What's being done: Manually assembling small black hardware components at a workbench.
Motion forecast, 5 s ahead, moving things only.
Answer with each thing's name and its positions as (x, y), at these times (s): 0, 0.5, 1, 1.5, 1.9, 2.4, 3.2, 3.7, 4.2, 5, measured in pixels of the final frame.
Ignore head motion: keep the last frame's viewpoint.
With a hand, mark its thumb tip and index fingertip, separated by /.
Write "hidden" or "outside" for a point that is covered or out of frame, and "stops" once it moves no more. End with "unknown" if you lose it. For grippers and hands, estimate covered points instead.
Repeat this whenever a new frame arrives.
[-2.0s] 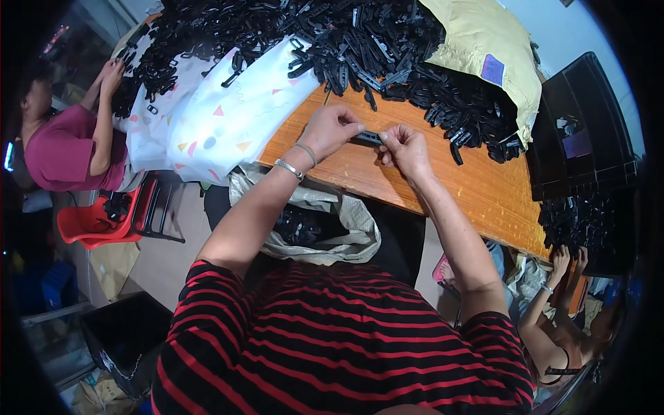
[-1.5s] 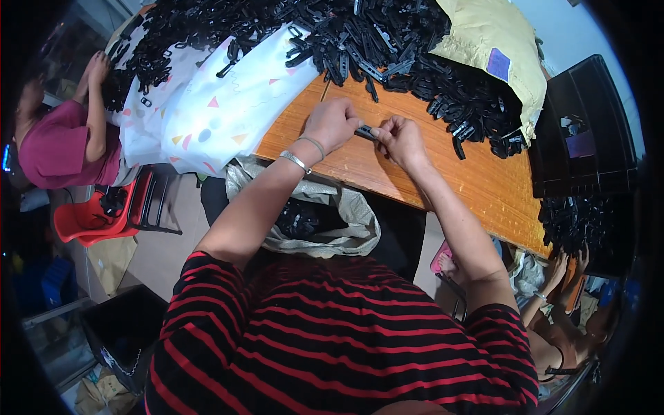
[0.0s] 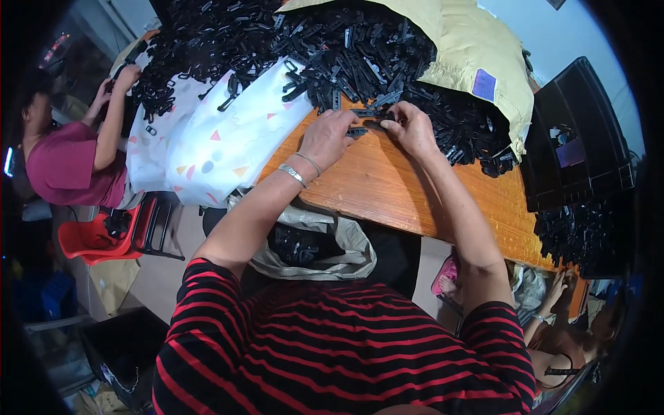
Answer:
black plastic slotted clip piece: (356, 132) (348, 130) (367, 152) (364, 158) (366, 158) hidden hidden hidden hidden hidden
black plastic clip base: (386, 117) (355, 162) (368, 155) (364, 161) (367, 161) hidden hidden hidden hidden hidden
black plastic slotted clip piece: hidden hidden hidden (331, 124) (331, 124) (331, 124) (336, 139) (355, 148) (357, 148) hidden
left hand: (351, 138)/(353, 122) (350, 141)/(346, 126) (358, 152)/(354, 138) (355, 155)/(348, 153) (359, 155)/(352, 154) (335, 182)/(326, 180) (329, 145)/(323, 138) (348, 148)/(344, 144) (349, 145)/(341, 145) (316, 199)/(312, 192)
right hand: (384, 127)/(392, 118) (364, 161)/(368, 155) (374, 145)/(375, 150) (370, 150)/(375, 157) (375, 151)/(380, 157) (345, 202)/(354, 206) (359, 156)/(363, 151) (365, 140)/(368, 144) (364, 141)/(369, 147) (398, 191)/(402, 184)

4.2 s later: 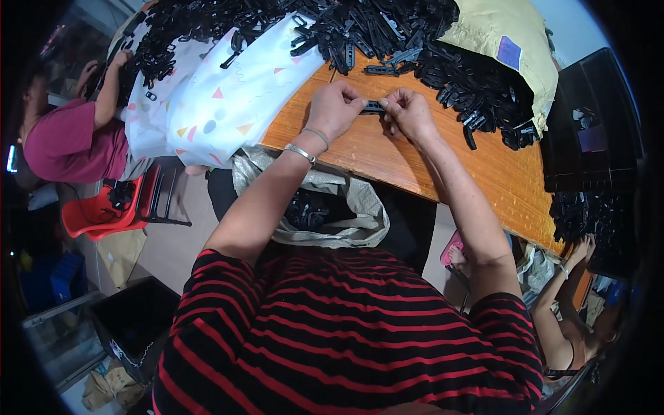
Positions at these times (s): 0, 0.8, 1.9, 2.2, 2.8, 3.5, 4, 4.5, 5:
black plastic slotted clip piece: hidden hidden (356, 94) (366, 98) (371, 117) (371, 118) (368, 122) (371, 124) (368, 108)
black plastic clip piece: hidden hidden hidden hidden hidden hidden (356, 100) (362, 107) (366, 113)
left hand: (365, 103)/(356, 103) (329, 158)/(324, 150) (352, 96)/(347, 84) (360, 103)/(355, 90) (365, 109)/(359, 108) (362, 110)/(353, 111) (360, 115)/(350, 115) (356, 109)/(358, 103) (359, 116)/(360, 101)
right hand: (381, 99)/(386, 105) (416, 154)/(420, 147) (376, 119)/(381, 116) (372, 112)/(373, 95) (377, 113)/(387, 121) (377, 113)/(386, 121) (374, 115)/(385, 122) (384, 118)/(391, 126) (381, 104)/(389, 114)

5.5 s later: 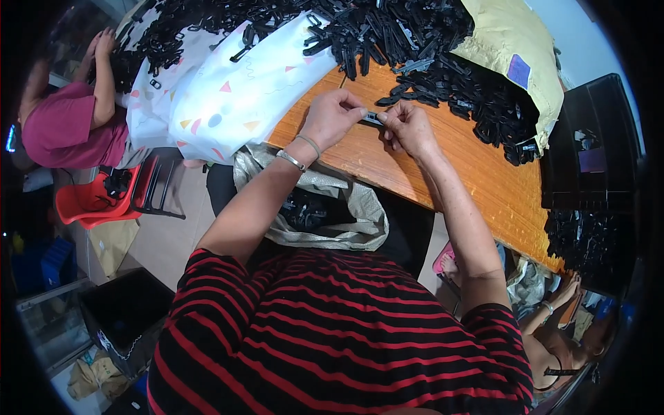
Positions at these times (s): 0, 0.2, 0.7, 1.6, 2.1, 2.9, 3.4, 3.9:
black plastic slotted clip piece: hidden hidden hidden (381, 88) (379, 113) (380, 114) (366, 134) hidden
black plastic clip base: hidden hidden hidden (376, 114) (378, 118) (380, 119) (364, 137) hidden
left hand: (364, 112)/(358, 111) (363, 112)/(354, 110) (338, 111)/(341, 102) (382, 93)/(376, 76) (371, 108)/(362, 105) (373, 112)/(362, 99) (360, 146)/(360, 131) (333, 137)/(331, 125)
right hand: (379, 112)/(388, 119) (376, 112)/(390, 118) (373, 142)/(382, 141) (389, 81)/(386, 88) (385, 106)/(391, 114) (386, 109)/(395, 116) (375, 145)/(379, 134) (409, 104)/(410, 98)

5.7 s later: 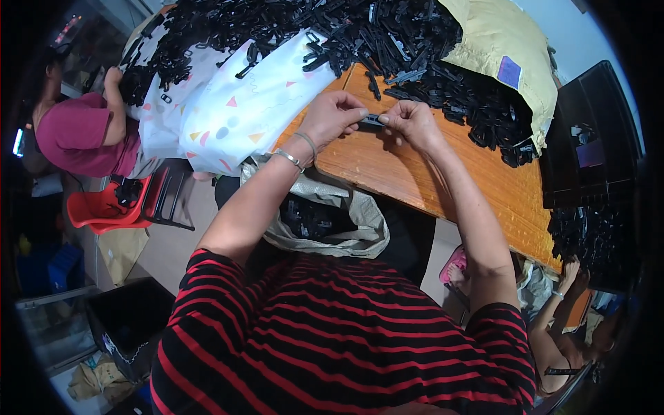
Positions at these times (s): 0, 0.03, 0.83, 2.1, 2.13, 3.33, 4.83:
black plastic slotted clip piece: hidden hidden hidden (371, 97) (371, 97) (371, 118) hidden
black plastic clip base: hidden hidden hidden (394, 93) (395, 93) (368, 123) hidden
left hand: (367, 110)/(360, 112) (367, 111)/(360, 112) (364, 116)/(355, 117) (364, 98)/(364, 91) (364, 100)/(363, 93) (366, 109)/(364, 105) (313, 99)/(312, 84)
right hand: (380, 116)/(383, 120) (379, 117)/(384, 121) (377, 118)/(389, 124) (396, 106)/(399, 102) (397, 107)/(402, 103) (379, 110)/(380, 115) (431, 118)/(431, 107)

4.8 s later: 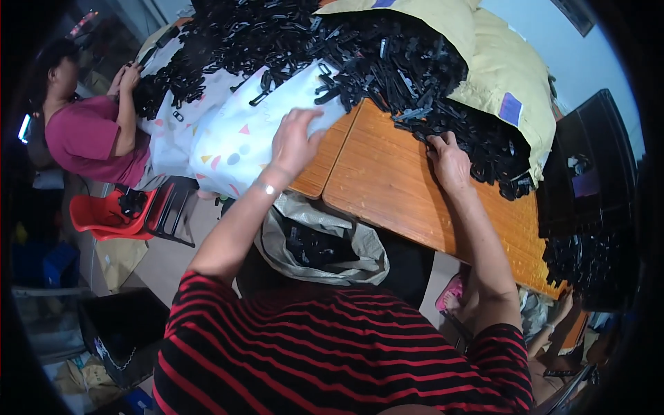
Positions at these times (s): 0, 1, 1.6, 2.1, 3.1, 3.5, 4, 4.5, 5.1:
black plastic slotted clip piece: hidden (354, 143) (372, 149) (374, 159) hidden hidden hidden hidden hidden
black plastic clip base: hidden (383, 144) (371, 161) (373, 164) hidden hidden hidden hidden hidden
black plastic slotted clip piece: hidden (364, 127) (364, 127) (364, 127) (368, 128) (365, 133) (384, 147) (380, 149) (381, 159)
black plastic clip base: hidden hidden hidden hidden (406, 133) (374, 151) (380, 154) (378, 153) (378, 164)
left hand: (321, 131)/(320, 116) (345, 146)/(343, 134) (365, 148)/(363, 139) (365, 151)/(354, 153) (361, 142)/(360, 135) (359, 135)/(356, 127) (379, 145)/(372, 140) (372, 147)/(362, 145) (373, 148)/(374, 144)
right hand: (432, 152)/(432, 141) (387, 147)/(391, 139) (381, 141)/(384, 143) (381, 152)/(386, 160) (412, 141)/(413, 134) (383, 152)/(388, 144) (391, 142)/(394, 148) (385, 145)/(391, 151) (391, 153)/(396, 159)

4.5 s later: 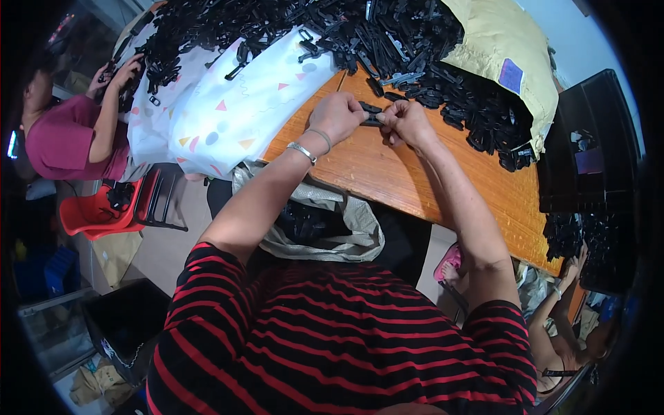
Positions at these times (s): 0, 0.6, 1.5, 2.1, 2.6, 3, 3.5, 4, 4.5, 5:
black plastic slotted clip piece: hidden hidden hidden hidden hidden (355, 105) (341, 110) (359, 116) (367, 131) (368, 133)
black plastic clip base: (395, 98) (395, 98) (395, 98) (395, 98) (388, 115) (378, 139) (364, 137) (362, 142) (366, 137) (367, 138)
left hand: (363, 116)/(352, 115) (365, 117)/(365, 113) (365, 113)/(357, 112) (328, 107)/(331, 99) (343, 81)/(354, 67) (353, 114)/(363, 98) (339, 113)/(338, 104) (367, 116)/(365, 118) (362, 121)/(355, 123) (361, 128)/(349, 130)
right hand: (377, 114)/(384, 120) (384, 123)/(390, 129) (379, 114)/(387, 120) (369, 152)/(375, 146) (383, 121)/(394, 111) (381, 134)/(385, 125) (373, 141)/(375, 129) (372, 123)/(372, 103) (377, 128)/(380, 129) (374, 130)/(382, 137)

